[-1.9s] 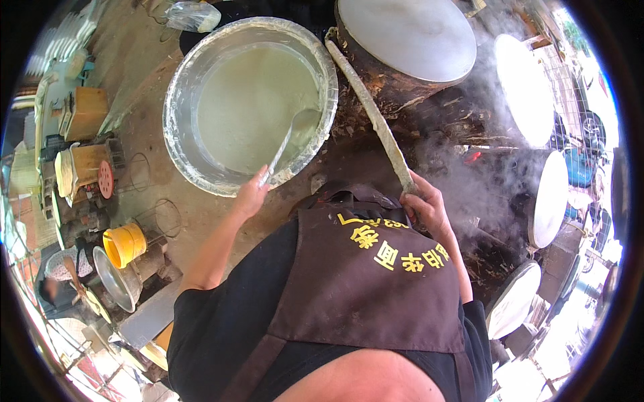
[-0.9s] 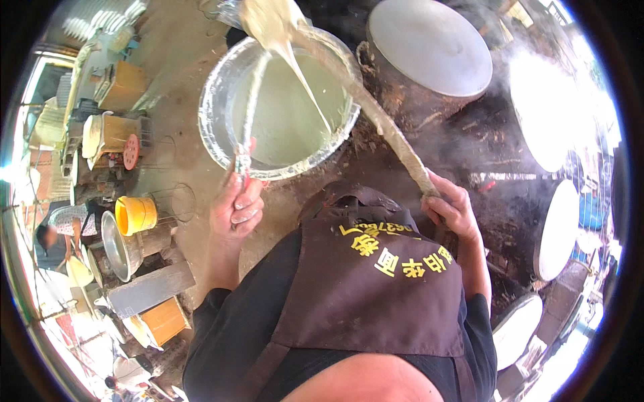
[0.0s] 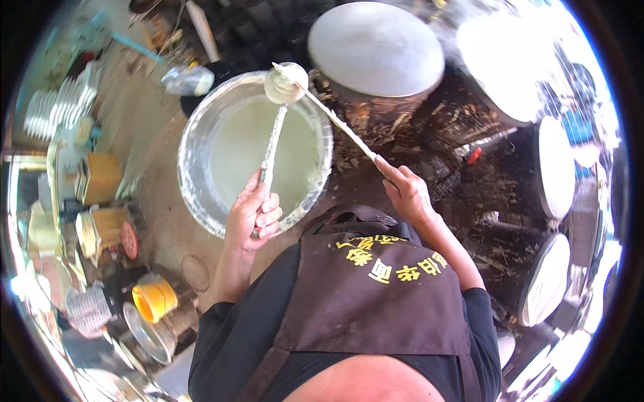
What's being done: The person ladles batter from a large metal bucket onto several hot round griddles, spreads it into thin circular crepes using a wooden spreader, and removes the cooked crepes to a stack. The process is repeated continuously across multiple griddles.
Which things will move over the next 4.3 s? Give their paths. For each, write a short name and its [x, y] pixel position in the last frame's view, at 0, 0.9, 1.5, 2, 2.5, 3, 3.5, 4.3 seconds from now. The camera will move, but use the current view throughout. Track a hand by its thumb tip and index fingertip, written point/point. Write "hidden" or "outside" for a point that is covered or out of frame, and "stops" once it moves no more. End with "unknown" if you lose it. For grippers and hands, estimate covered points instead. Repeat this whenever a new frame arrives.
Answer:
long-handled metal ladle: [275, 136] [572, 192] [598, 154] [567, 173] [577, 77] [552, 19] hidden [582, 60]
long flat wooden spreader: [337, 121] [565, 239] [551, 223] [562, 227] [558, 209] [560, 195] [556, 175] [557, 168]
left hand: [262, 185]/[269, 167] [557, 194]/[556, 183] [569, 147]/[581, 145] [548, 164]/[554, 160] [551, 73]/[552, 71] [523, 35]/[526, 37] [539, 50]/[541, 48] [564, 108]/[562, 98]
right hand: [389, 184]/[380, 160] [539, 272]/[552, 264] [525, 240]/[535, 237] [535, 244]/[546, 242] [540, 213]/[548, 212] [545, 201]/[551, 197] [546, 191]/[552, 184] [550, 194]/[554, 181]

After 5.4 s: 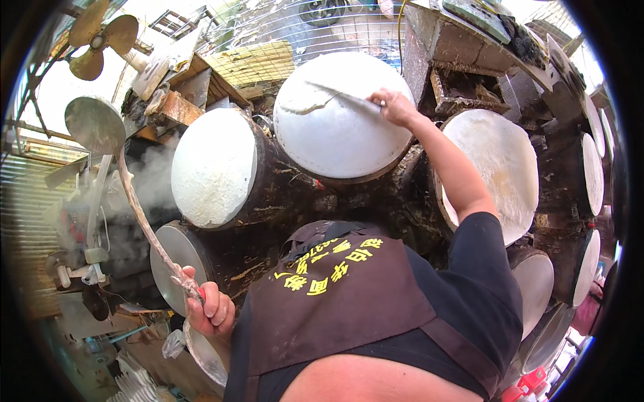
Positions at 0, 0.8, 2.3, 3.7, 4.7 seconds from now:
long-handled metal ladle: [131, 196] [136, 201] [143, 184] [207, 162] [258, 156]
long flat wooden spreader: [345, 96] [338, 105] [294, 158] [394, 137] [399, 134]
left hand: [188, 301]/[187, 264] [191, 302]/[191, 267] [164, 269]/[172, 232] [196, 262]/[220, 229] [225, 250]/[249, 223]
right hand: [389, 109]/[371, 102] [390, 103]/[379, 103] [310, 203]/[313, 184] [406, 177]/[407, 161] [392, 171]/[400, 147]

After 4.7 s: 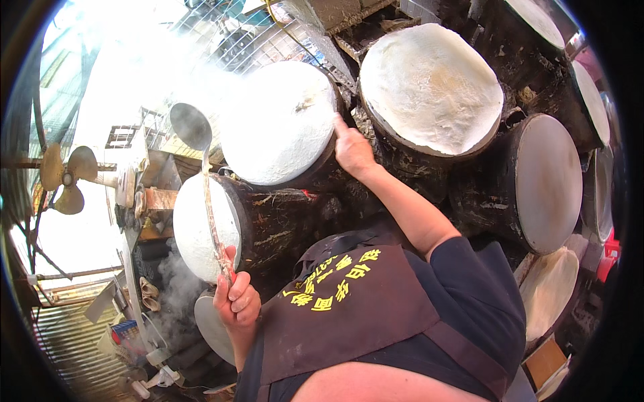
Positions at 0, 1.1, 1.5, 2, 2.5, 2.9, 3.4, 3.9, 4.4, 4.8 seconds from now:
long-handled metal ladle: [207, 191] [240, 207] [239, 148] [253, 181] [248, 233] [297, 217] [323, 176] [319, 191] [362, 241] [421, 278]
long flat wooden spreader: [327, 109] [300, 126] [315, 156] [295, 168] [332, 157] [230, 278] [299, 265] [306, 280] [309, 302] [344, 335]
large round cooked crepe: [432, 88] [432, 88] [432, 88] [432, 88] [432, 88] [432, 88] [422, 91] [435, 82] [544, 181] [591, 309]
left hand: [219, 276]/[230, 247] [242, 253]/[253, 236] [251, 180]/[251, 176] [255, 194]/[258, 194] [239, 281]/[245, 264] [262, 261]/[279, 248] [292, 255]/[305, 234] [294, 270]/[306, 245] [316, 296]/[329, 273] [341, 326]/[367, 316]
right hand: [342, 141]/[336, 118] [342, 136]/[321, 125] [335, 185]/[330, 161] [326, 200]/[315, 177] [348, 188]/[338, 167] [299, 273]/[277, 263] [468, 67]/[471, 49] [475, 35]/[474, 34] [601, 224]/[599, 215] unknown

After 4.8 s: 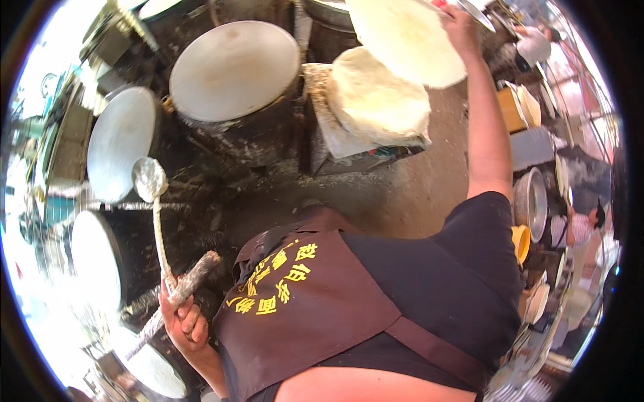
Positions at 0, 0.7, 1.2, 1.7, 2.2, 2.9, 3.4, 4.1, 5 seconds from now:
long-handled metal ladle: [158, 226] [199, 194] [212, 317] [333, 397] [357, 338] [357, 337] [398, 389] [333, 387] [257, 76]
long flat wooden spreader: [173, 304] [231, 283] [295, 386] [253, 354] [275, 337] [313, 322] [314, 366] [299, 367] [303, 65]
large round cooked crepe: [408, 35] [383, 93] [369, 82] stops
left hand: [157, 298]/[166, 278] [205, 289]/[248, 295] [272, 380]/[301, 369] [364, 373]/[353, 383] [388, 325]/[377, 335] [379, 325]/[370, 325] [426, 358]/[412, 365] [368, 375]/[353, 378] [259, 113]/[259, 103]
right hand: [439, 17]/[439, 12] [386, 139]/[382, 124] [309, 346]/[288, 349] [304, 323]/[287, 324] [308, 301]/[291, 306] [319, 282]/[308, 297] [321, 308]/[312, 325] [310, 325]/[298, 341] [361, 104]/[349, 86]

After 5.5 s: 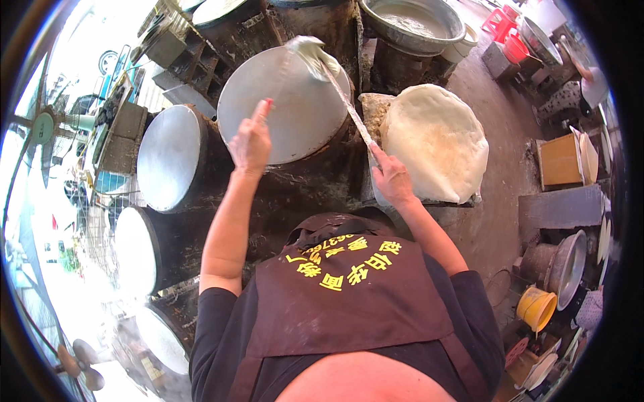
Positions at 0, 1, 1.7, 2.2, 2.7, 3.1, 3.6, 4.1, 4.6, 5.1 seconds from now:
long-handled metal ladle: [282, 75] [122, 177] [137, 179] [137, 178] [137, 189] [141, 192] [145, 187] [146, 196] [151, 202] [164, 196]
long flat wooden spreader: [349, 108] [329, 84] [271, 87] [298, 80] [295, 56] [275, 62] [258, 91] [269, 113] [289, 98] [341, 102]
left hand: [261, 126]/[263, 100] [143, 265]/[151, 235] [163, 277]/[168, 245] [174, 283]/[177, 254] [176, 284]/[178, 254] [177, 284]/[179, 253] [180, 284]/[185, 253] [184, 287]/[185, 255] [190, 293]/[194, 261] [186, 282]/[193, 252]
right hand: [375, 169]/[373, 144] [330, 119]/[331, 101] [305, 117]/[293, 103] [325, 99]/[313, 85] [324, 91]/[311, 78] [317, 86]/[300, 76] [313, 90]/[297, 88] [325, 92]/[312, 92] [336, 80]/[324, 82] [383, 128]/[372, 113]

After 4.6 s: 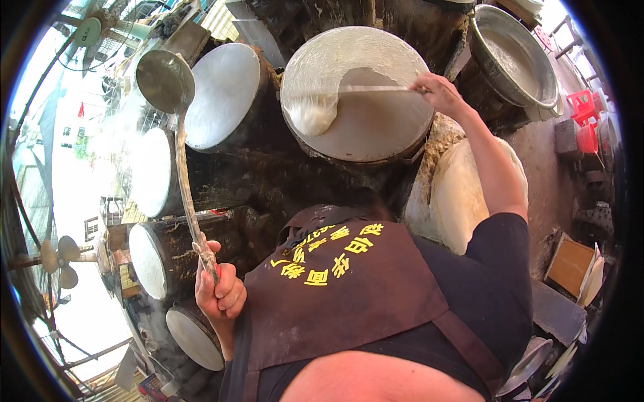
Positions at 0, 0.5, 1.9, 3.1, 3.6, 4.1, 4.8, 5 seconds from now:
long-handled metal ladle: [182, 166] [198, 164] [224, 164] [341, 114] [305, 152] [301, 180] [310, 109] [324, 132]
long flat wooden spreader: [367, 89] [419, 122] [392, 143] [410, 114] [392, 108] [410, 84] [374, 150] [370, 162]
left hand: [200, 274]/[212, 241] [198, 259]/[213, 229] [201, 260]/[226, 222] [306, 154]/[325, 147] [274, 198]/[292, 189] [266, 239]/[280, 220] [300, 152]/[304, 133] [334, 174]/[333, 155]
right hand: [422, 95]/[410, 90] [446, 169]/[443, 149] [395, 195]/[402, 176] [403, 150]/[413, 127] [398, 144]/[403, 120] [411, 130]/[412, 108] [373, 197]/[383, 174] [355, 202]/[368, 181]

